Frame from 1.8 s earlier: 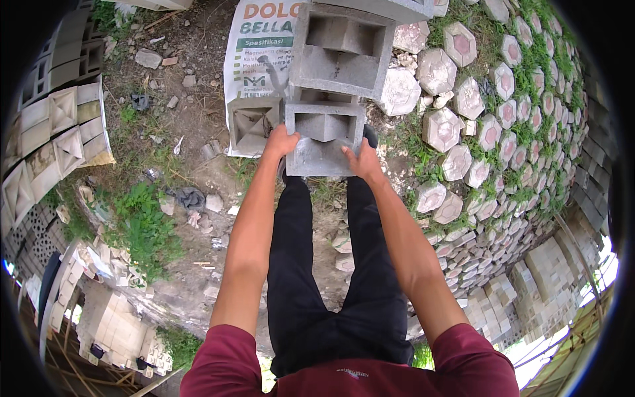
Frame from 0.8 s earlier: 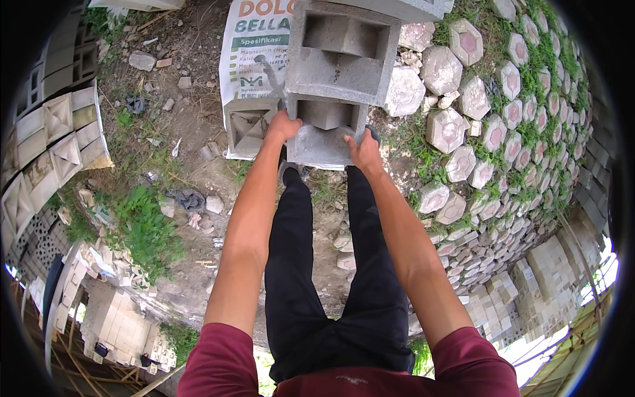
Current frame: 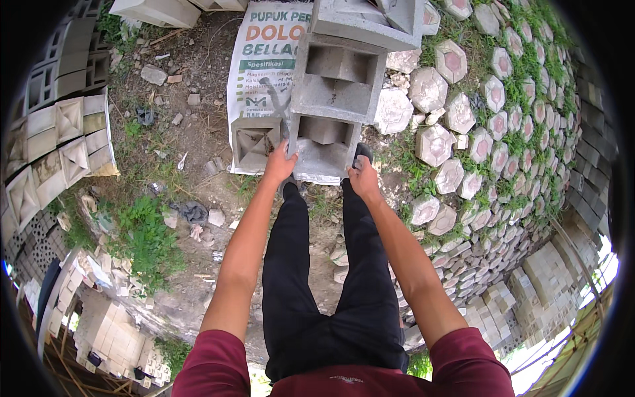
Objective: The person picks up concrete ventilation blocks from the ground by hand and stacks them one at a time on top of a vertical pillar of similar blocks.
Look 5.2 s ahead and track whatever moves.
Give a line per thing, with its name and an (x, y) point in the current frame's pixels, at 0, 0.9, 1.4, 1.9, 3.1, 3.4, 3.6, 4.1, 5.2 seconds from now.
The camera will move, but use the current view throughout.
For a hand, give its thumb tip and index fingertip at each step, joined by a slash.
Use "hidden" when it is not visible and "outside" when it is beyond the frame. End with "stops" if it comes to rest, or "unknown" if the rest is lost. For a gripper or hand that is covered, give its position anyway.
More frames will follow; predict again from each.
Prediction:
gray square concrete ventilation block: (323, 146) (471, 276) hidden hidden hidden hidden hidden hidden hidden
left hand: (296, 156)/(287, 140) (529, 228)/(521, 218) (580, 240)/(572, 236) unknown
right hand: (349, 167)/(359, 156) (497, 274)/(490, 271) (538, 266)/(534, 262) (575, 249)/(573, 244) (598, 208)/(596, 206) (607, 202)/(605, 199) (610, 201)/(608, 198) (612, 190)/(611, 188) unknown

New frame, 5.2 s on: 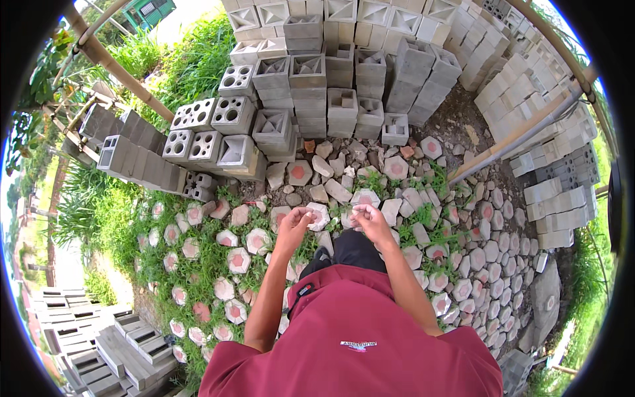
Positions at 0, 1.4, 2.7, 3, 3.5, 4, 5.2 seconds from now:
gray square concrete ventilation block: (370, 109) (370, 109) (370, 109) (370, 109) (369, 110) (369, 109) (400, 106)
left hand: (309, 213)/(312, 212) (318, 158)/(319, 161) (366, 129)/(361, 134) (364, 123)/(360, 134) (365, 122)/(365, 128) (366, 121)/(366, 124) (383, 116)/(378, 120)
right hand: (356, 211)/(355, 208) (341, 163)/(344, 168) (389, 128)/(397, 136) (381, 120)/(387, 130) (374, 121)/(381, 128) (375, 120)/(379, 123) (406, 125)/(407, 134)

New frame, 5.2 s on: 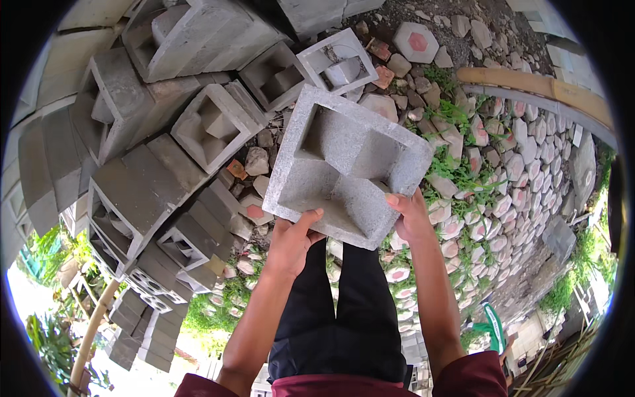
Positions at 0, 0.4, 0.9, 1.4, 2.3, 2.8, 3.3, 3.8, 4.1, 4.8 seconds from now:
gray square concrete ventilation block: (347, 167) (362, 211) (391, 260) (427, 347) (465, 381) (464, 380) (459, 385) (450, 385) (450, 387) (446, 389)
left hand: (315, 208)/(309, 193) (304, 165)/(316, 177) (378, 211)/(370, 215) (455, 324)/(435, 317) (489, 366)/(475, 362) (483, 371)/(473, 367) (473, 377)/(466, 372) (460, 381)/(456, 377) (458, 384)/(455, 380) (454, 385)/(451, 382)
right hand: (387, 198)/(392, 166) (385, 241)/(392, 212) (408, 283)/(397, 258) (421, 350)/(420, 332) (441, 391)/(442, 376) (443, 386)/(442, 374) (443, 391)/(445, 383) (438, 390)/(439, 383) stops

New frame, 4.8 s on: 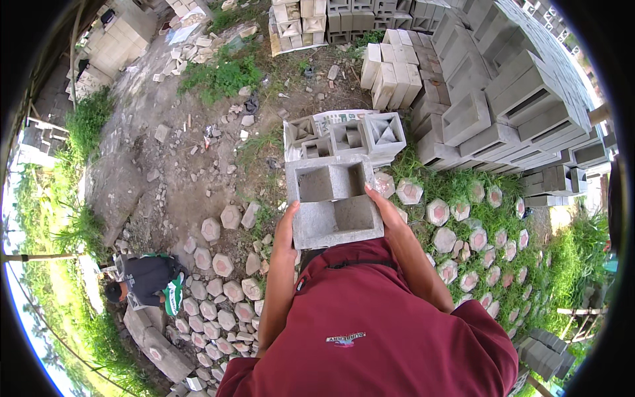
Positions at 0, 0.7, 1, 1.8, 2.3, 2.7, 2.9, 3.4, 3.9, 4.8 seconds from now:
gray square concrete ventilation block: (334, 201) (320, 117) (312, 119) (338, 139) (343, 137) (347, 136) (348, 137) (354, 132) (354, 132) hidden
left hand: (294, 202)/(306, 203) (298, 114)/(305, 124) (299, 112)/(303, 122) (327, 130)/(334, 127) (335, 128)/(341, 123) (339, 127)/(346, 123) (341, 127)/(347, 122) (341, 106)/(347, 110) (363, 161)/(363, 167) (438, 282)/(434, 284)
right hand: (368, 186)/(355, 193) (338, 125)/(341, 127) (319, 132)/(322, 136) (338, 150)/(343, 156) (343, 147)/(351, 152) (347, 146)/(355, 152) (348, 145)/(357, 152) (343, 154)/(346, 160) (349, 217)/(348, 217) (385, 304)/(384, 303)

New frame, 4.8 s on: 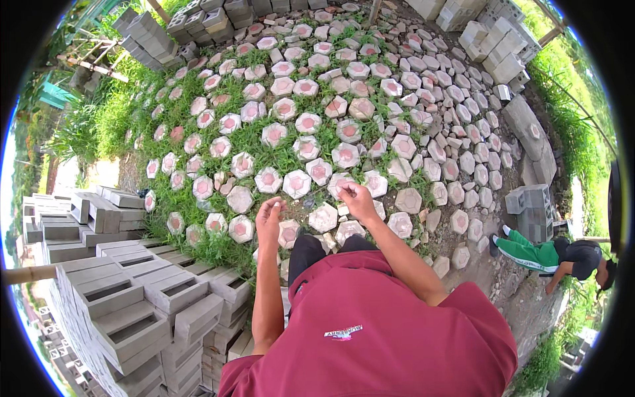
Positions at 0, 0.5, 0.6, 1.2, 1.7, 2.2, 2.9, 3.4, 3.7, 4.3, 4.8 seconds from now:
left hand: (276, 204)/(279, 200) (263, 140)/(267, 138) (271, 128)/(274, 127) (272, 58)/(274, 59) (279, 17)/(280, 19) (264, 11)/(265, 13) outside outside outside outside outside/(268, 2)
right hand: (338, 191)/(338, 190) (324, 139)/(323, 142) (326, 122)/(325, 124) (317, 43)/(319, 45) (321, 26)/(324, 29) (297, 3)/(300, 4) outside outside outside outside outside

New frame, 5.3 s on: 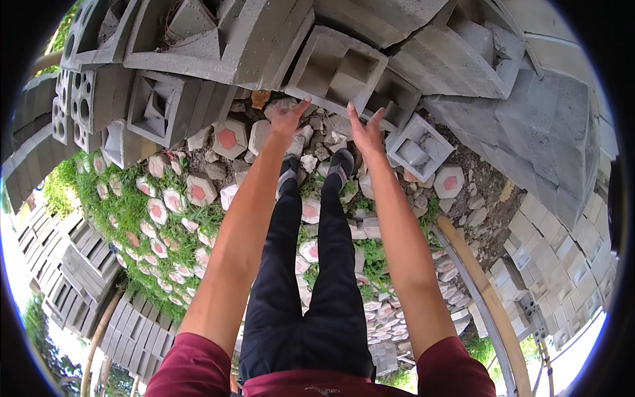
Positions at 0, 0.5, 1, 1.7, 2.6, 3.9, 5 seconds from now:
light gray square concrete ventilation block: (337, 69) (340, 71) (338, 71) (341, 182) (224, 274) (187, 375) (226, 391)
left hand: (309, 101)/(287, 103) (335, 95)/(318, 89) (345, 99)/(332, 95) (333, 212)/(322, 196) (250, 284)/(239, 267) (211, 372)/(216, 367) (239, 387)/(242, 384)
right hand: (347, 108)/(386, 113) (350, 100)/(366, 90) (355, 98)/(364, 84) (387, 193)/(382, 179) (265, 254)/(255, 225) (173, 356)/(165, 346) (212, 378)/(207, 375)

